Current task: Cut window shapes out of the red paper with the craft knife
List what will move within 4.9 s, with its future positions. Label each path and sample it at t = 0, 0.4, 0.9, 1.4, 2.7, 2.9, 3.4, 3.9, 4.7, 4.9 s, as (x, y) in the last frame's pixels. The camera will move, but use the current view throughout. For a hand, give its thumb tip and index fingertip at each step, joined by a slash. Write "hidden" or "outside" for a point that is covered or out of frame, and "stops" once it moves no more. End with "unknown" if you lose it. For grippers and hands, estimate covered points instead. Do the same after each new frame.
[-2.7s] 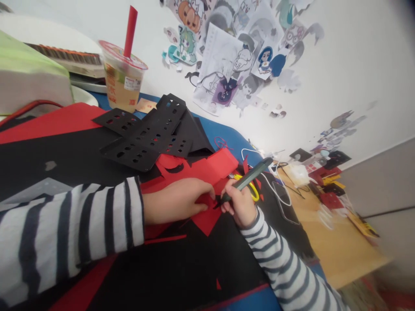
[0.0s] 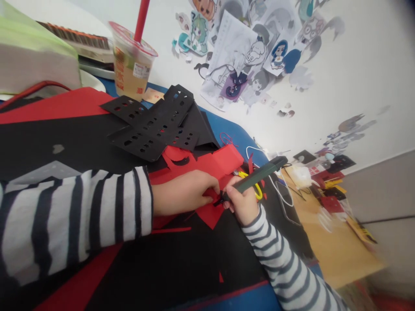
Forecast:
dark green craft knife: (254, 179) (255, 179) (253, 179) (252, 178) (253, 176) (254, 177) (270, 195) (250, 210) (247, 207) (245, 205)
red paper piece with window cuts: (210, 206) (211, 206) (210, 206) (209, 206) (209, 206) (210, 206) (212, 202) (214, 196) (213, 193) (212, 192)
left hand: (210, 199)/(217, 201) (210, 199)/(217, 201) (210, 198)/(217, 200) (210, 198)/(217, 200) (210, 199)/(216, 200) (209, 198)/(216, 200) (213, 194)/(217, 195) (216, 190)/(216, 188) (212, 196)/(212, 190) (210, 194)/(211, 194)
right hand: (223, 185)/(226, 192) (222, 186)/(226, 193) (223, 185)/(225, 193) (223, 184)/(225, 192) (222, 184)/(226, 191) (221, 186)/(227, 192) (243, 175)/(244, 169) (219, 193)/(233, 178) stops

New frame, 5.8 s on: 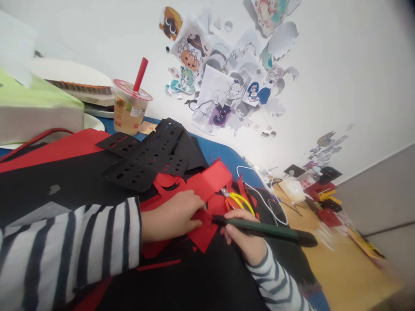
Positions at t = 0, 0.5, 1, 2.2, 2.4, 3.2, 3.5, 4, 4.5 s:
dark green craft knife: (261, 230) (267, 232) (259, 237) (241, 268) (236, 274) (252, 237) (228, 235) (268, 233) (269, 251)
smartphone with lit screen: hidden hidden hidden (238, 213) (236, 213) (231, 206) (212, 193) (211, 198) (210, 198)
left hand: (200, 221)/(204, 216) (199, 224)/(200, 220) (200, 223)/(199, 220) (198, 219)/(198, 219) (197, 218)/(196, 218) (214, 199)/(205, 212) (211, 187)/(214, 193) (205, 183)/(211, 188) (206, 183)/(207, 189)
right hand: (225, 224)/(224, 219) (233, 225)/(229, 218) (216, 227)/(218, 224) (216, 232)/(207, 230) (210, 248)/(207, 233) (236, 226)/(253, 209) (213, 218)/(235, 200) (236, 213)/(246, 202) (241, 210)/(246, 209)

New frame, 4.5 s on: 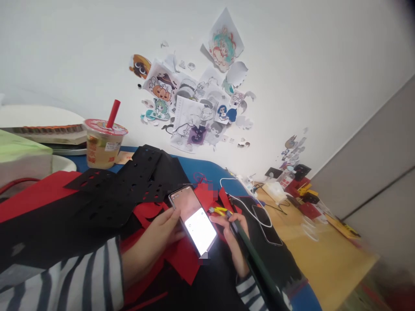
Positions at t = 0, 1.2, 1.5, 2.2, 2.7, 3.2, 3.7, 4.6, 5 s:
dark green craft knife: (253, 261) (231, 272) (229, 272) (234, 268) (240, 270) (242, 269) (220, 263) (270, 253) (312, 271)
smartphone with lit screen: (194, 220) (196, 225) (196, 225) (196, 225) (194, 223) (193, 222) (194, 221) (249, 215) (294, 241)
left hand: (188, 208)/(191, 212) (187, 210)/(192, 217) (188, 211)/(193, 212) (189, 212)/(193, 213) (188, 209)/(189, 218) (188, 209)/(185, 219) (186, 209)/(190, 211) (198, 214)/(201, 211) (200, 221)/(196, 206)
right hand: (224, 226)/(230, 223) (209, 252)/(216, 239) (205, 253)/(212, 237) (211, 249)/(216, 232) (219, 238)/(221, 234) (219, 237)/(222, 234) (193, 260)/(214, 225) (250, 237)/(265, 228) (293, 258)/(311, 257)

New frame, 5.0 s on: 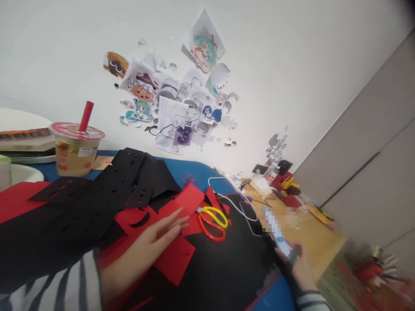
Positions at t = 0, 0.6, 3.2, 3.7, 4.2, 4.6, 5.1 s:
dark green craft knife: (292, 257) (277, 247) hidden hidden (324, 265) (230, 302) (236, 241)
smartphone with lit screen: (278, 232) (261, 228) hidden hidden (281, 245) stops
left hand: (184, 223)/(183, 209) (186, 226)/(186, 211) (185, 229)/(185, 214) (186, 229)/(185, 215) (186, 228)/(186, 216) (185, 232)/(186, 229) (176, 238)/(184, 235)
right hand: (276, 248)/(292, 246) (264, 241)/(276, 235) unknown

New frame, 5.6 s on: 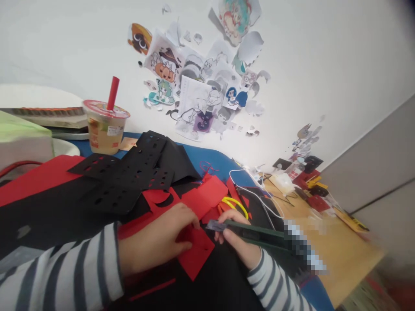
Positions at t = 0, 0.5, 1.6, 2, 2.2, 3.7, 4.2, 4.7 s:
dark green craft knife: (259, 235) (266, 263) (258, 268) (254, 275) (253, 278) (253, 283) stops
left hand: (187, 243)/(199, 234) (192, 240)/(194, 239) (191, 245)/(202, 241) stops
right hand: (223, 228)/(220, 223) (217, 251)/(215, 248) (214, 254)/(205, 256) (214, 255)/(204, 258) (213, 258)/(202, 260) stops

